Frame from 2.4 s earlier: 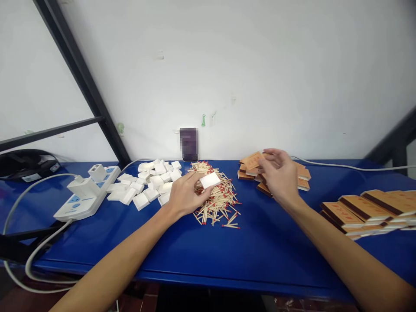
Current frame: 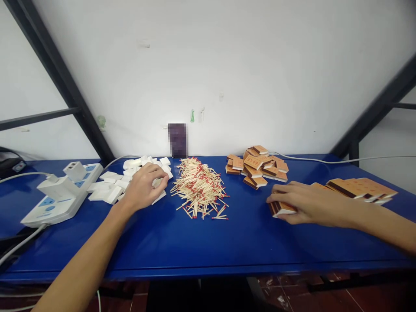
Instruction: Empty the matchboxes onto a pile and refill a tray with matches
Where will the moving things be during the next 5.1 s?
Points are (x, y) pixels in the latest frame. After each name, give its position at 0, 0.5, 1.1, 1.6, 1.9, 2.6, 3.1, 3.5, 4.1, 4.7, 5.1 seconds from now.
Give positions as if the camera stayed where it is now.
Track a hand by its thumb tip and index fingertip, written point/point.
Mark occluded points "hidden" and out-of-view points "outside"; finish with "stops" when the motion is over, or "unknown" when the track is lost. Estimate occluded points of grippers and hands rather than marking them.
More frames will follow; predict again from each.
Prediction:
orange matchbox sleeve: (271, 183) (248, 174) (207, 177) (209, 173) (208, 170) (258, 152) hidden hidden hidden hidden hidden
white matchbox tray: hidden hidden hidden (202, 178) (199, 171) (196, 167) (150, 164) hidden hidden hidden hidden
orange matchbox sleeve: (265, 201) (250, 197) (250, 197) (250, 197) (250, 197) (250, 197) (250, 197) (250, 197) (238, 184) (215, 176) (212, 175)
orange matchbox sleeve: (269, 209) (246, 205) stops
left hand: (167, 178)/(168, 182) (200, 170)/(206, 171) (202, 188)/(212, 174) (205, 183)/(208, 167) (201, 174)/(206, 163) (192, 173)/(193, 165) (155, 160)/(159, 160) (154, 165)/(153, 171) (157, 171)/(160, 174) (210, 187)/(212, 172) (210, 185)/(208, 169)

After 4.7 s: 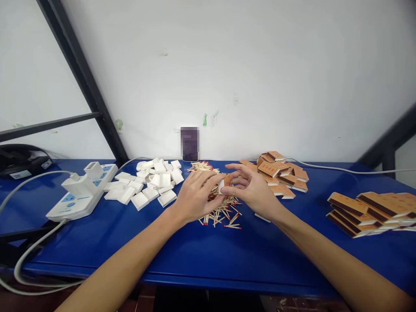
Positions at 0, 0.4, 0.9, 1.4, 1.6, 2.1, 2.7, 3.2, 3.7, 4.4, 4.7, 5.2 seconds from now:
orange matchbox sleeve: (228, 181) (225, 180) (225, 174) (226, 179) (246, 174) (287, 186) hidden hidden hidden hidden hidden hidden
white matchbox tray: (221, 186) (215, 185) (214, 176) (215, 180) (215, 180) (200, 168) (156, 170) hidden hidden hidden hidden hidden
orange matchbox sleeve: (263, 217) (263, 217) (263, 217) (263, 217) (263, 217) (263, 217) (264, 215) (238, 188) (231, 183) (234, 183) (234, 183) (229, 182)
white matchbox tray: hidden hidden hidden hidden hidden hidden hidden (237, 195) (226, 188) (227, 189) (226, 189) (216, 183)
left hand: (223, 193)/(227, 177) (224, 190)/(222, 174) (214, 182)/(220, 168) (214, 183)/(221, 175) (210, 184)/(215, 175) (193, 170)/(197, 165) (158, 169)/(161, 172) (164, 157)/(164, 165) (222, 195)/(216, 193) (214, 190)/(224, 188) (217, 197)/(224, 185) (218, 185)/(221, 180)
right hand: (222, 189)/(225, 168) (227, 181)/(231, 171) (231, 172)/(227, 168) (232, 182)/(230, 176) (253, 176)/(253, 172) (285, 183)/(289, 186) (262, 218)/(255, 205) (236, 197)/(234, 178) (229, 188)/(234, 177) (237, 179)/(241, 177) (239, 178)/(241, 179) (235, 184)/(239, 185)

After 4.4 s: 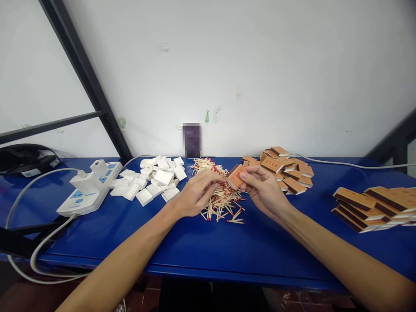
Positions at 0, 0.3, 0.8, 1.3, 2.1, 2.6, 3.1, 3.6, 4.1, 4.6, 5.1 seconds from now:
orange matchbox sleeve: (237, 177) (237, 177) (232, 177) (243, 195) (290, 203) (290, 198) stops
white matchbox tray: (230, 184) (229, 184) (219, 178) (225, 197) (227, 192) (216, 180) (156, 192) (154, 201) hidden hidden hidden
red-tipped match: hidden hidden hidden hidden (239, 245) (239, 245) (229, 222) (235, 223) hidden hidden hidden
orange matchbox sleeve: (354, 198) (354, 198) (354, 198) (354, 198) (354, 198) (354, 198) (354, 198) (349, 197) (345, 195) (333, 210) (271, 177)
left hand: (216, 186)/(227, 183) (220, 192)/(227, 180) (220, 180)/(224, 175) (216, 205)/(225, 192) (219, 199)/(226, 190) (208, 182)/(214, 177) (149, 197)/(152, 191) (162, 200)/(166, 181) (158, 196)/(162, 181) (181, 177)/(187, 173) (201, 165)/(208, 164)
right hand: (240, 174)/(244, 172) (241, 173)/(244, 174) (237, 179)/(242, 180) (248, 200)/(241, 185) (292, 207)/(295, 204) (255, 241)/(247, 233) (235, 223)/(233, 226) unknown

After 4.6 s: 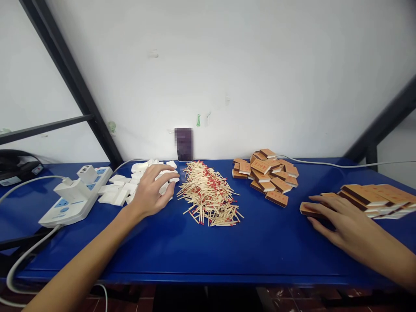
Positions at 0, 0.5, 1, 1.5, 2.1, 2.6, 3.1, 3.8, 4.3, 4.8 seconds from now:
orange matchbox sleeve: (315, 209) (258, 179) (214, 182) (205, 185) (206, 188) (220, 176) (289, 176) (281, 175) (284, 178) (284, 178)
white matchbox tray: hidden hidden hidden (199, 196) (196, 197) (196, 199) (194, 193) (133, 174) hidden hidden
left hand: (172, 182)/(179, 177) (192, 169)/(199, 168) (210, 192)/(215, 178) (199, 199)/(201, 179) (193, 203)/(198, 185) (187, 208)/(186, 200) (185, 201)/(183, 195) (139, 173)/(141, 168) (144, 175)/(142, 177) (165, 173)/(156, 189)
right hand: (309, 214)/(302, 207) (255, 185)/(250, 179) (214, 181)/(223, 178) (209, 188)/(214, 184) (208, 194)/(215, 188) (223, 177)/(227, 175) (288, 176)/(297, 179) (280, 179)/(285, 177) unknown

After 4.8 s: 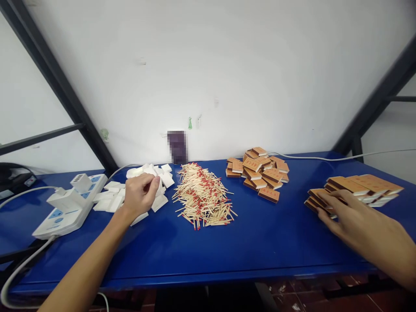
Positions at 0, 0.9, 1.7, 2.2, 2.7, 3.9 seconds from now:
orange matchbox sleeve: (322, 198) (209, 195) (201, 181) (265, 162) (268, 173) (268, 173)
white matchbox tray: hidden hidden (195, 187) (199, 183) (151, 163) hidden
orange matchbox sleeve: (315, 204) (315, 204) (315, 204) hidden hidden (284, 210)
left hand: (157, 177)/(148, 194) (203, 207)/(207, 190) (195, 193)/(198, 179) (195, 191)/(196, 180) (148, 171)/(149, 165) (189, 186)/(190, 192)
right hand: (318, 205)/(313, 192) (223, 194)/(225, 190) (208, 177)/(211, 181) (269, 166)/(274, 156) (276, 182)/(274, 170) (280, 214)/(277, 200)

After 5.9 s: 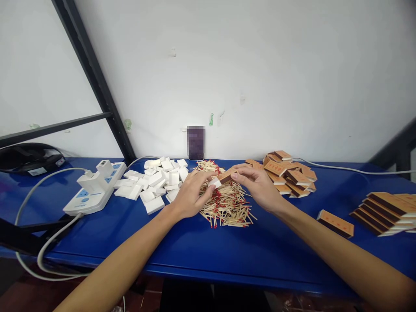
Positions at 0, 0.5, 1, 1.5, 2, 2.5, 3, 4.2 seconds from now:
orange matchbox sleeve: (227, 176) (296, 171) (299, 188) (299, 195) (299, 203) stops
white matchbox tray: (215, 183) (214, 181) (174, 162) (158, 167) hidden hidden hidden hidden
orange matchbox: (335, 224) (335, 224) (335, 224) (335, 224) (335, 224) (339, 229) (279, 207) (238, 180)
left hand: (213, 186)/(219, 175) (212, 187)/(214, 175) (173, 165)/(176, 159) (158, 168)/(163, 167) (178, 224)/(174, 230) (197, 211)/(194, 217) (201, 164)/(198, 172) (219, 190)/(223, 179)
right hand: (232, 174)/(227, 178) (292, 177)/(304, 175) (301, 195)/(307, 192) (285, 213)/(281, 206) (316, 223)/(313, 209) (324, 235)/(318, 224) (258, 220)/(250, 207) (237, 185)/(236, 181)

